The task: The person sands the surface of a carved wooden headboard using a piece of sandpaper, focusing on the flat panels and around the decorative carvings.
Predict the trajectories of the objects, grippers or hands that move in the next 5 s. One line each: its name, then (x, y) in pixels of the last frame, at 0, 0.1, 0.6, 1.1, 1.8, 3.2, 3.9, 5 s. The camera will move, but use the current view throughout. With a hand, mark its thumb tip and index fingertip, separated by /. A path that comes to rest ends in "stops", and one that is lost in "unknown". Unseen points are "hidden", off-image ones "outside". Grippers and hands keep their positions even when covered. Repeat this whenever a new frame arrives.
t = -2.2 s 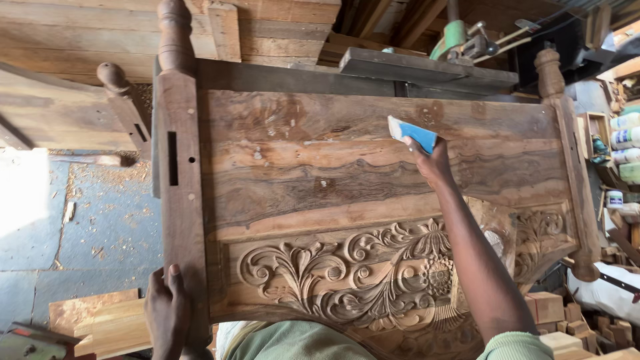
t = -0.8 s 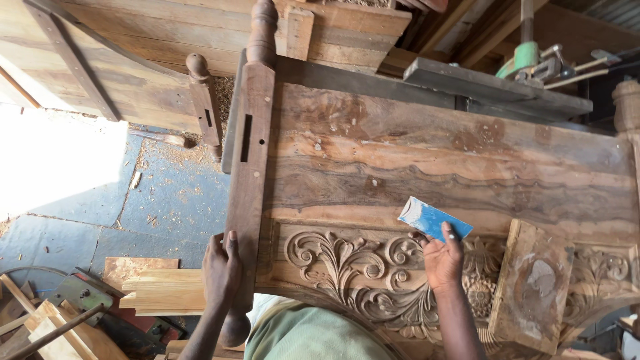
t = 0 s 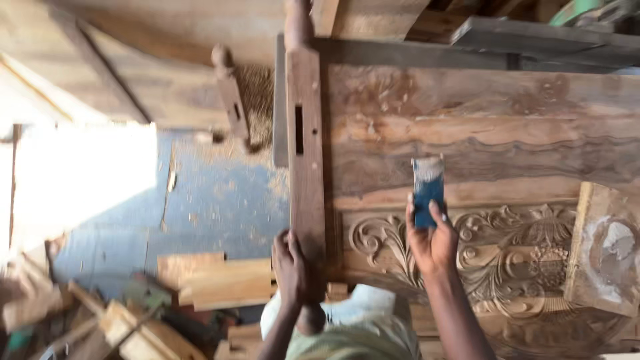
blue putty scraper: (428, 191) (427, 204) (456, 210) (446, 247) (381, 125) (407, 124) (393, 127) (380, 131)
left hand: (287, 239)/(286, 233) (288, 238)/(284, 235) (293, 230)/(292, 229) (287, 126)/(280, 109) (378, 91)/(376, 95) (384, 75)/(389, 89) (388, 71)/(393, 89) (387, 66)/(394, 88)
right hand: (433, 205)/(431, 192) (435, 214)/(429, 201) (453, 224)/(454, 213) (436, 252)/(460, 243) (378, 141)/(380, 110) (396, 141)/(407, 110) (382, 146)/(394, 112) (374, 143)/(376, 119)

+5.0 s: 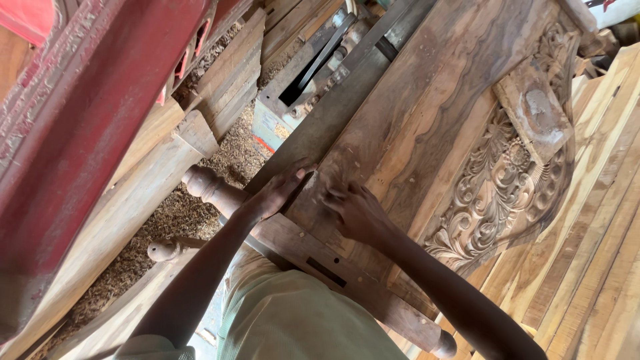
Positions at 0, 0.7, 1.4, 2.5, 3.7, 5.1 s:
blue putty scraper: (334, 204) (342, 201) (338, 200) (339, 193) (331, 191) (319, 197)
left hand: (302, 172)/(311, 163) (304, 173)/(310, 165) (302, 179)/(305, 173) (304, 176)/(307, 161) (304, 172)/(308, 160) (295, 173)/(299, 155)
right hand: (339, 217)/(322, 198) (348, 218)/(336, 187) (346, 215)/(332, 188) (344, 193)/(340, 169) (339, 206)/(324, 183) (320, 211)/(309, 188)

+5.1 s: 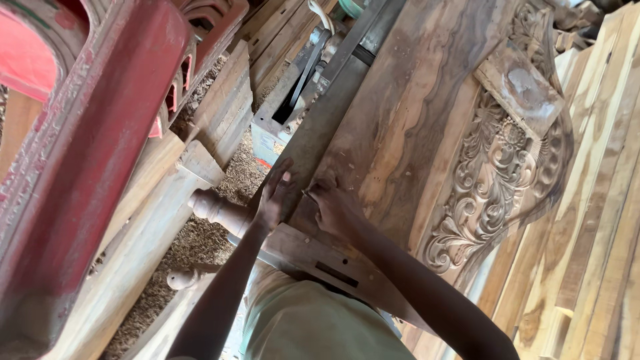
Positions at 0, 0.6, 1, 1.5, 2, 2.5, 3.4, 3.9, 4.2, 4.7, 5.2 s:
blue putty scraper: (315, 197) (377, 246) (414, 268) (465, 281) (504, 309) (534, 354) (533, 336) (546, 328) (554, 323) (522, 228) (499, 210)
small wooden board with putty: (519, 88) (519, 88) (519, 88) (519, 88) (519, 88) (519, 88) (517, 103) (528, 97) (500, 172) (525, 200) (528, 202)
left hand: (289, 178)/(291, 162) (303, 184)/(307, 171) (295, 190)/(298, 175) (287, 198)/(291, 194) (321, 235)/(320, 227) (420, 217)/(428, 207) (500, 100)/(487, 105) (512, 108)/(494, 98) (466, 151)/(458, 145) (466, 202)/(472, 170) (460, 243)/(457, 183)
right hand: (318, 211)/(304, 190) (380, 264)/(375, 235) (412, 285)/(411, 253) (460, 295)/(465, 268) (519, 317)/(511, 284) outside/(546, 334) (528, 327)/(524, 314) (531, 314)/(530, 299) (543, 321)/(550, 297) (525, 241)/(521, 222) (504, 223)/(499, 206)

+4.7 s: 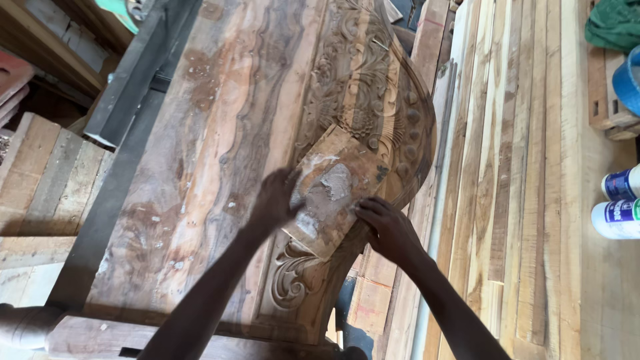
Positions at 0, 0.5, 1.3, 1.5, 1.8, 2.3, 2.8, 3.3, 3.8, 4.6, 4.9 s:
blue putty scraper: (361, 214) (343, 199) (362, 205) (366, 217) (363, 202) (347, 219) (341, 196) (340, 213) (381, 290) outside outside
small wooden board with putty: (331, 190) (329, 193) (334, 192) (334, 189) (335, 189) (334, 189) (336, 186) (336, 184) (338, 173) (327, 165) (327, 165)
left hand: (307, 204)/(299, 168) (313, 252)/(287, 188) (314, 250)/(289, 184) (315, 249)/(290, 183) (314, 252)/(291, 184) (311, 251)/(293, 183) (312, 251)/(293, 184) (314, 250)/(295, 184) (326, 235)/(304, 189) outside outside
right hand: (369, 227)/(356, 209) (352, 212)/(342, 195) (366, 205)/(365, 193) (370, 214)/(369, 203) (372, 221)/(359, 196) (346, 244)/(339, 213) (350, 211)/(339, 198) (343, 229)/(338, 222) (391, 294)/(395, 259) (325, 342)/(298, 349) outside

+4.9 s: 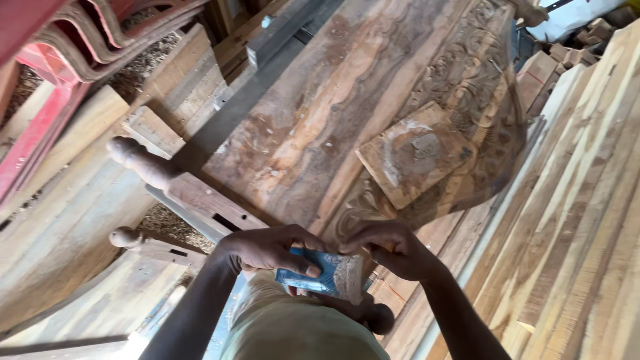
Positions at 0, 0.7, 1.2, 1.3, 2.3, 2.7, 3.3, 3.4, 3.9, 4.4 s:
blue putty scraper: (320, 274) (237, 212) (148, 141) (152, 143) (160, 139) (160, 141) (162, 140) (163, 141) (159, 137) (158, 139)
left hand: (318, 272)/(330, 265) (228, 200)/(251, 211) (147, 144)/(151, 150) (148, 145)/(150, 149) (157, 146)/(160, 146) (157, 145)/(161, 146) (157, 147)/(153, 146) (159, 146)/(154, 146) (155, 141)/(159, 145) (151, 143)/(151, 145)
right hand: (368, 251)/(348, 244) (288, 206)/(279, 191) (235, 190)/(220, 189) (231, 188)/(217, 186) (218, 184)/(198, 187) (239, 188)/(210, 195) (265, 198)/(240, 195) (258, 197)/(233, 192) (251, 200)/(226, 200) (272, 223)/(247, 222)

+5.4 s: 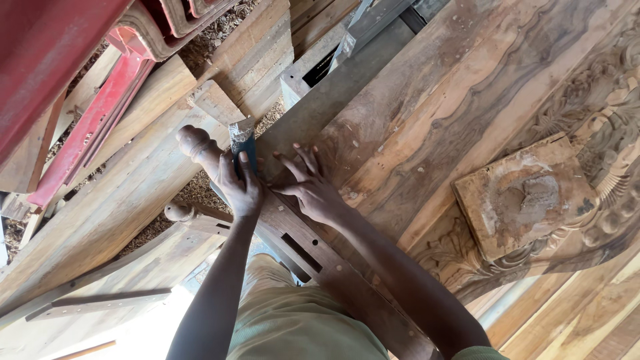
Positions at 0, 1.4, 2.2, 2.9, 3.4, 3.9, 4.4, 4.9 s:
blue putty scraper: (243, 146) (237, 144) (240, 156) (229, 141) (361, 229) (413, 275) (413, 280) (408, 285)
left hand: (242, 152)/(243, 153) (235, 154)/(231, 152) (239, 156)/(212, 139) (228, 148)/(192, 133) (361, 222)/(363, 214) (414, 264)/(420, 260) (426, 275)/(424, 271) (423, 277)/(423, 280)
right hand: (298, 191)/(273, 192) (305, 189)/(279, 196) (348, 242)/(317, 244) (372, 274)/(347, 264) (411, 288)/(428, 270) (443, 323)/(483, 289) (452, 351)/(471, 287) outside/(464, 297)

